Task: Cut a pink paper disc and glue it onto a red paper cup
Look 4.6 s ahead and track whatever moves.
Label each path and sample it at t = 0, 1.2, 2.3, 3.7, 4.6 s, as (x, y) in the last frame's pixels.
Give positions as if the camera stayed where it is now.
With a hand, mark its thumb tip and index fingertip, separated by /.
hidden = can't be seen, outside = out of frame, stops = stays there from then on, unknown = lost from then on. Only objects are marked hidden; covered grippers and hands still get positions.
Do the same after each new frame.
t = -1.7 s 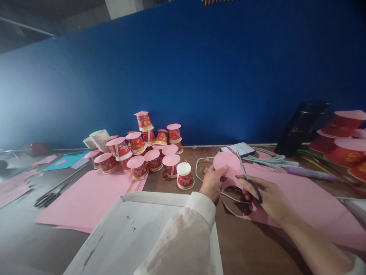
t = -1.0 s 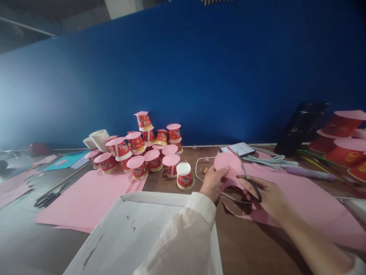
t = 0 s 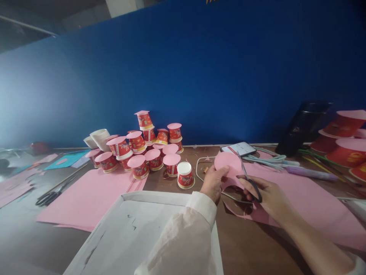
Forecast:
right hand: (239, 178)/(237, 179) (238, 179)/(236, 179) (238, 179)/(237, 179) (237, 180)/(236, 180) (237, 180)/(240, 187)

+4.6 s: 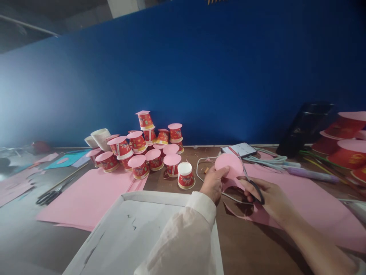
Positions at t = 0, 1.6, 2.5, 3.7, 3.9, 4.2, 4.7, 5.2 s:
right hand: (238, 180)/(241, 188) (238, 181)/(235, 181) stops

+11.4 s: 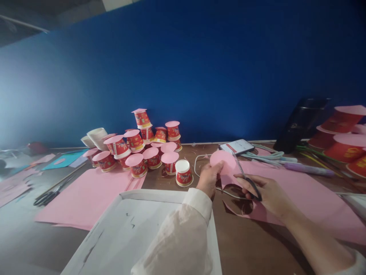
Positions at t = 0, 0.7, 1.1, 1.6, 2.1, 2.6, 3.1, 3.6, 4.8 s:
right hand: (235, 178)/(234, 180) (236, 177)/(237, 182) (236, 176)/(246, 192) (236, 177)/(237, 183) (236, 178)/(238, 187) (236, 177)/(239, 185) (236, 177)/(241, 188) (236, 178)/(242, 190) (236, 176)/(245, 192)

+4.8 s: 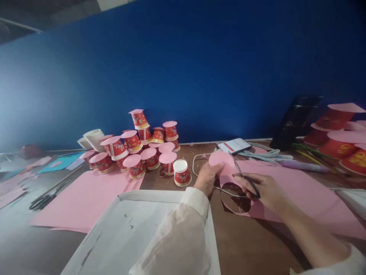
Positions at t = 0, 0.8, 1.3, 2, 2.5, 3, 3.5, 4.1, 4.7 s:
right hand: (233, 175)/(242, 190) (232, 177)/(242, 191) (233, 176)/(243, 191) (232, 177)/(242, 191) (232, 178)/(240, 189) (233, 176)/(243, 192) (233, 177)/(240, 190) (234, 175)/(233, 177) (232, 177)/(233, 181)

